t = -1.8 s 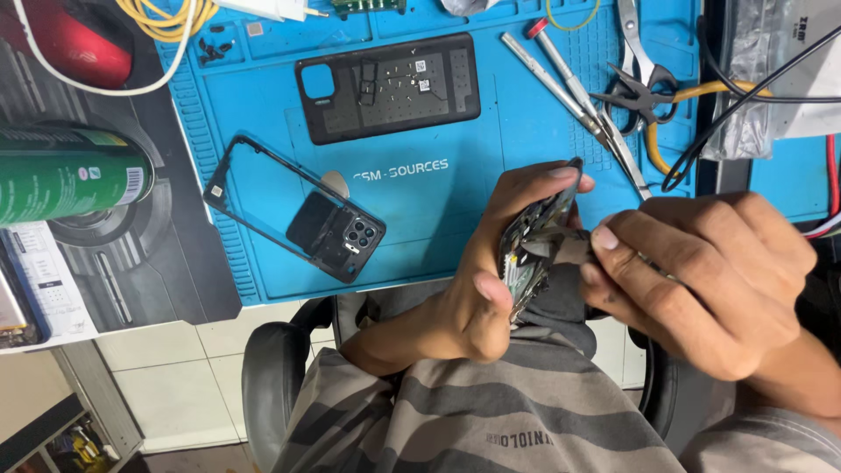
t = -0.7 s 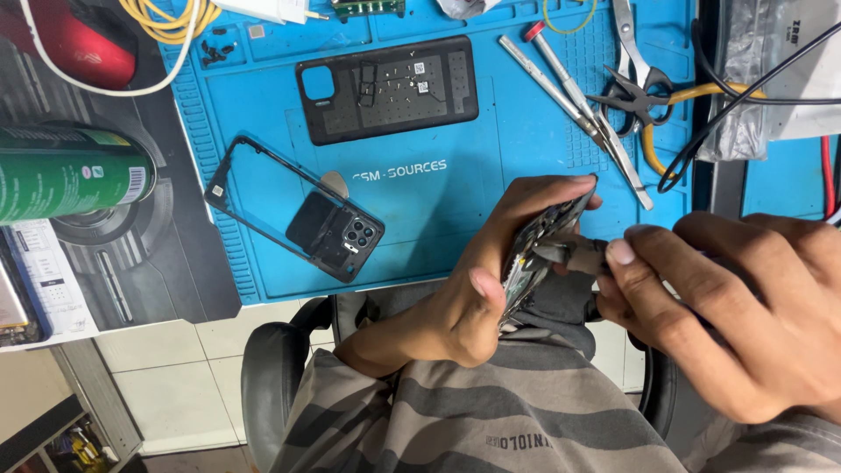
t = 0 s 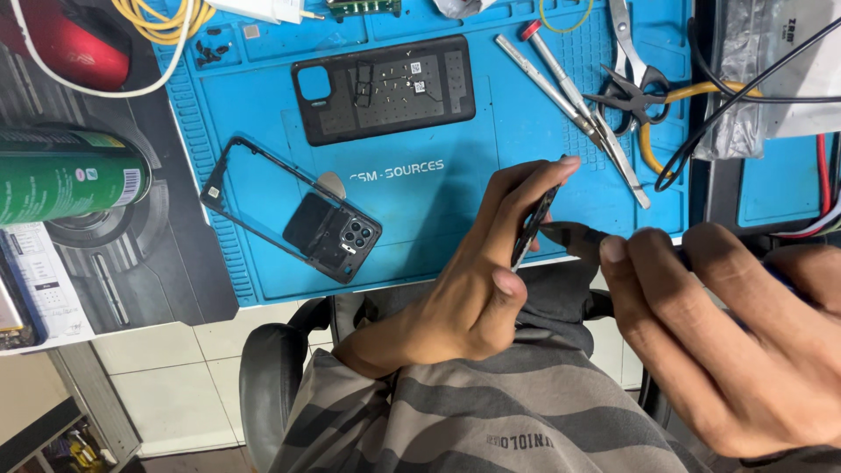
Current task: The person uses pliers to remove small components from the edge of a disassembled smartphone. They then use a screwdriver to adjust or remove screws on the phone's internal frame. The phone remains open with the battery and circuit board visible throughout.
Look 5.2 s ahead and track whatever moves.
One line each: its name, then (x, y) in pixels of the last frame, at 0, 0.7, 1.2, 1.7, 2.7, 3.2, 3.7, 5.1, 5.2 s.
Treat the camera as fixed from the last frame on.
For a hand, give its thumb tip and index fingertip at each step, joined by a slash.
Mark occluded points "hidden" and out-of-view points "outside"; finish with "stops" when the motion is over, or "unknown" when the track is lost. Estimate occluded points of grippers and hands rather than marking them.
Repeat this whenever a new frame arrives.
opened smartphone with exposed battery: (535, 223) (540, 253) (540, 249) (538, 240) (532, 238) (535, 241) (520, 252) (525, 232) (525, 231)
blue-handled cutting pliers: (591, 244) (595, 243) (597, 245) (597, 251) (580, 251) (620, 247) (627, 195) (585, 287) (585, 287)
left hand: (504, 274)/(559, 157) (468, 252)/(576, 190) (473, 250)/(575, 188) (484, 266)/(565, 178) (466, 275)/(552, 162) (458, 269)/(558, 167) (423, 222)/(546, 159) (489, 292)/(550, 164) (489, 294)/(548, 167)
right hand: (651, 292)/(617, 241) (639, 270)/(619, 239) (636, 279)/(619, 240) (646, 300)/(615, 241) (594, 273)/(612, 236) (621, 247)/(644, 221) (628, 208)/(647, 183) (569, 275)/(600, 256) (571, 279)/(601, 259)

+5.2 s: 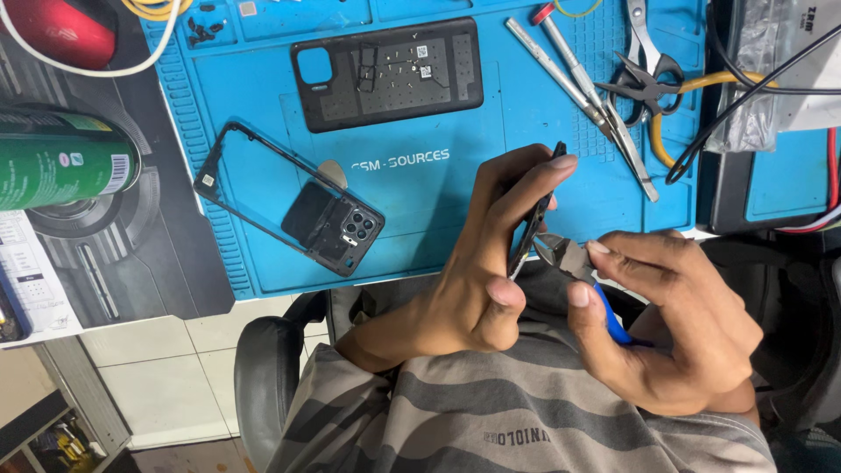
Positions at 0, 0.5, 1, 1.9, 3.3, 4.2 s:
opened smartphone with exposed battery: (532, 226) (529, 229) (522, 231) (527, 237) (518, 251) (521, 259)
blue-handled cutting pliers: (589, 282) (595, 284) (592, 270) (579, 248) (571, 252) (579, 259)
left hand: (496, 290)/(556, 159) (498, 295)/(561, 166) (490, 281)/(557, 161) (487, 279)/(571, 171) (461, 271)/(563, 220) (482, 264)/(563, 231)
right hand: (575, 275)/(606, 255) (580, 276)/(611, 252) (576, 259)/(607, 241) (581, 257)/(606, 238) (604, 273)/(603, 236) (635, 283)/(612, 252)

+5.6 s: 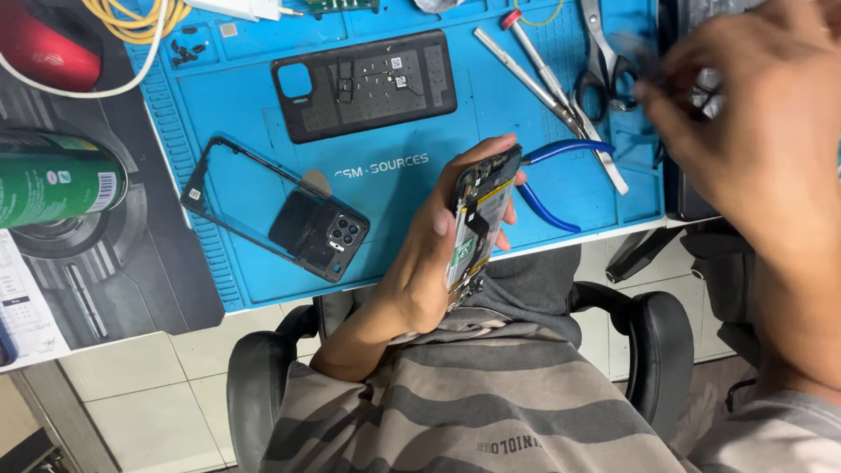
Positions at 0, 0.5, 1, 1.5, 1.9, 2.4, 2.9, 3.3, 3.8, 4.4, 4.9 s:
opened smartphone with exposed battery: (480, 225) (502, 224) (497, 223) (496, 220) (497, 215) (498, 215) (496, 217) (499, 240) (503, 246) (494, 220) (488, 224)
yellow-handled needle-nose pliers: (664, 81) (602, 224) (557, 206) (559, 212) (562, 223) (557, 226) (550, 221) (562, 211) (580, 223) (545, 247) (546, 239)
left hand: (437, 216)/(502, 150) (461, 209)/(527, 145) (457, 212)/(520, 143) (461, 215)/(515, 142) (472, 228)/(509, 137) (475, 232)/(506, 141) (471, 240)/(506, 144) (457, 243)/(525, 166) (458, 237)/(547, 175) (486, 275)/(505, 152) (473, 279)/(505, 148)
right hand: (657, 94)/(694, 80) (580, 213)/(597, 195) (544, 210)/(571, 178) (547, 220)/(575, 195) (558, 234)/(574, 204) (547, 232)/(568, 211) (535, 227)/(561, 206) (564, 214)/(586, 196) (580, 225)/(606, 210) (531, 253)/(562, 234) (533, 239)/(560, 218)

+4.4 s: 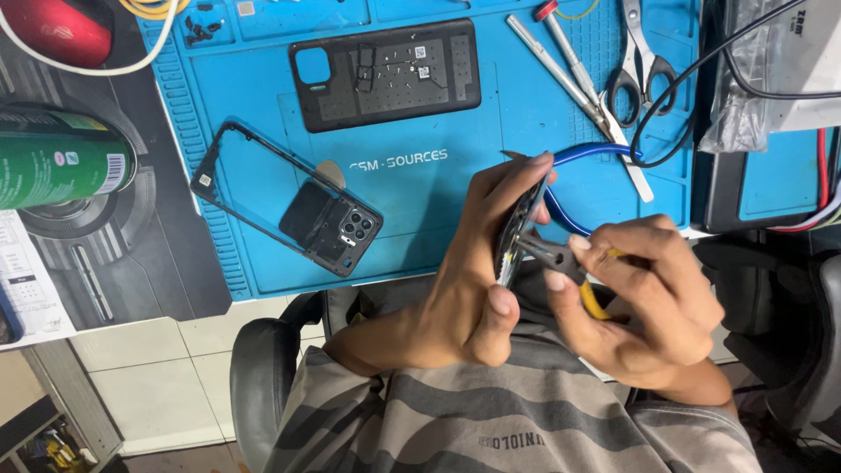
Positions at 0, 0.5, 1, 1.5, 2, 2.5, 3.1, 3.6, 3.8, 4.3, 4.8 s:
opened smartphone with exposed battery: (519, 231) (513, 236) (520, 256) (529, 241) (521, 238) (516, 236) (513, 234) (512, 248) (517, 245) (515, 235) (500, 236)
yellow-handled needle-nose pliers: (573, 265) (576, 256) (598, 235) (585, 258) (579, 266) (584, 247) (560, 272) (568, 259) (578, 255) (562, 282) (542, 296)
left hand: (510, 292)/(532, 157) (497, 297)/(534, 153) (463, 272)/(563, 177) (492, 303)/(552, 155) (513, 310)/(538, 173) (488, 310)/(538, 157) (510, 319)/(525, 161) (482, 314)/(532, 163) (476, 311)/(537, 159) (509, 331)/(529, 163) (484, 339)/(512, 180)
right hand: (550, 264)/(586, 247) (553, 249)/(585, 230) (586, 233)/(622, 210) (561, 249)/(595, 231) (555, 261)/(591, 246) (560, 238)/(594, 222) (537, 272)/(573, 249) (545, 247)/(578, 230) (556, 244)/(588, 225) (540, 278)/(576, 261) (530, 295)/(554, 272)

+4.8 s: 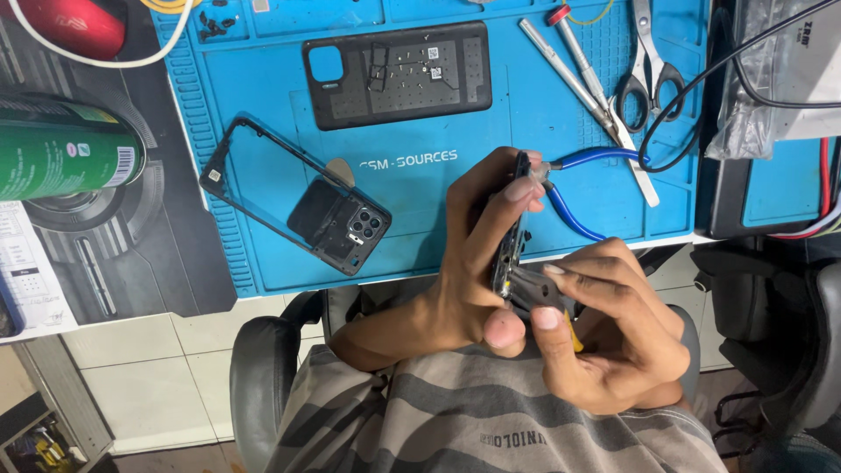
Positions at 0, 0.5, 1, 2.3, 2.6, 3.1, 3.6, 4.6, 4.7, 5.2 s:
opened smartphone with exposed battery: (511, 236) (505, 233) (514, 236) (537, 252) (541, 251) (543, 257) (538, 254) (535, 247) stops
yellow-handled needle-nose pliers: (549, 297) (535, 294) (540, 291) (587, 266) (588, 267) (609, 266) (613, 284) (625, 283) (623, 283) (621, 275)
left hand: (493, 338)/(524, 182) (490, 333)/(506, 185) (490, 330)/(512, 181) (484, 302)/(556, 172) (487, 303)/(562, 171) (488, 307)/(574, 184) (492, 312)/(562, 192) (510, 318)/(549, 184) (510, 315)/(541, 183) (497, 303)/(549, 178)
right hand: (538, 296)/(562, 273) (524, 293)/(546, 274) (529, 288)/(552, 270) (566, 250)/(601, 239) (569, 252)/(601, 238) (586, 249)/(620, 229) (608, 292)/(626, 257) (617, 299)/(643, 257) (616, 297)/(642, 257) (624, 293)/(638, 256)

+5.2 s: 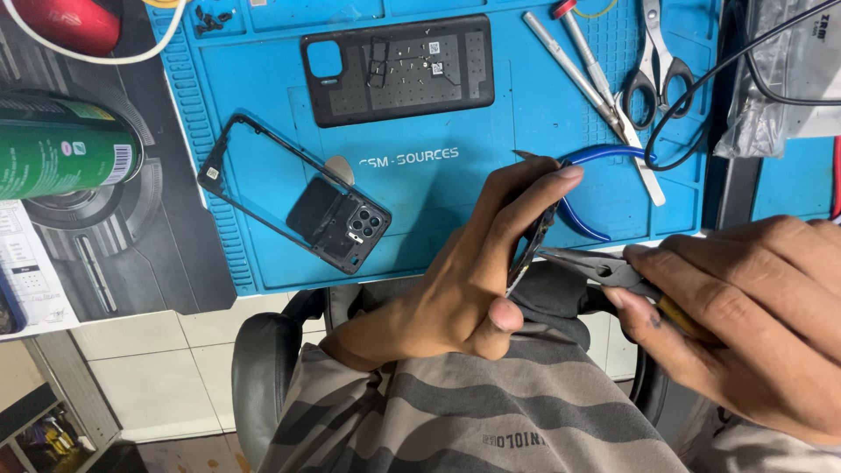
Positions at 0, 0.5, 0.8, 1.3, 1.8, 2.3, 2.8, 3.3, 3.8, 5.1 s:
opened smartphone with exposed battery: (531, 248) (535, 249) (537, 252) (536, 252) (536, 250) (531, 246) (536, 251) (533, 274) (530, 290) (466, 234)
blue-handled cutting pliers: (583, 180) (583, 180) (583, 180) (583, 180) (583, 180) (583, 180) (583, 180) (583, 180) (583, 180) (554, 177)
yellow-handled needle-nose pliers: (626, 277) (620, 272) (621, 272) (629, 273) (631, 280) (620, 271) (619, 263) (624, 258) (651, 260) (608, 104)
left hand: (498, 308)/(552, 178) (487, 306)/(572, 175) (480, 296)/(580, 176) (479, 310)/(577, 176) (506, 318)/(566, 181) (497, 310)/(564, 170) (469, 293)/(576, 171) (450, 283)/(583, 194) (488, 276)/(593, 231) (426, 194)/(489, 124)
right hand: (628, 296)/(643, 258) (659, 293)/(647, 259) (663, 299)/(653, 259) (649, 293)/(658, 256) (633, 299)/(654, 258) (639, 284)/(648, 256) (653, 271)/(657, 243) (632, 272)/(645, 236) (658, 294)/(647, 236) (553, 204)/(570, 151)

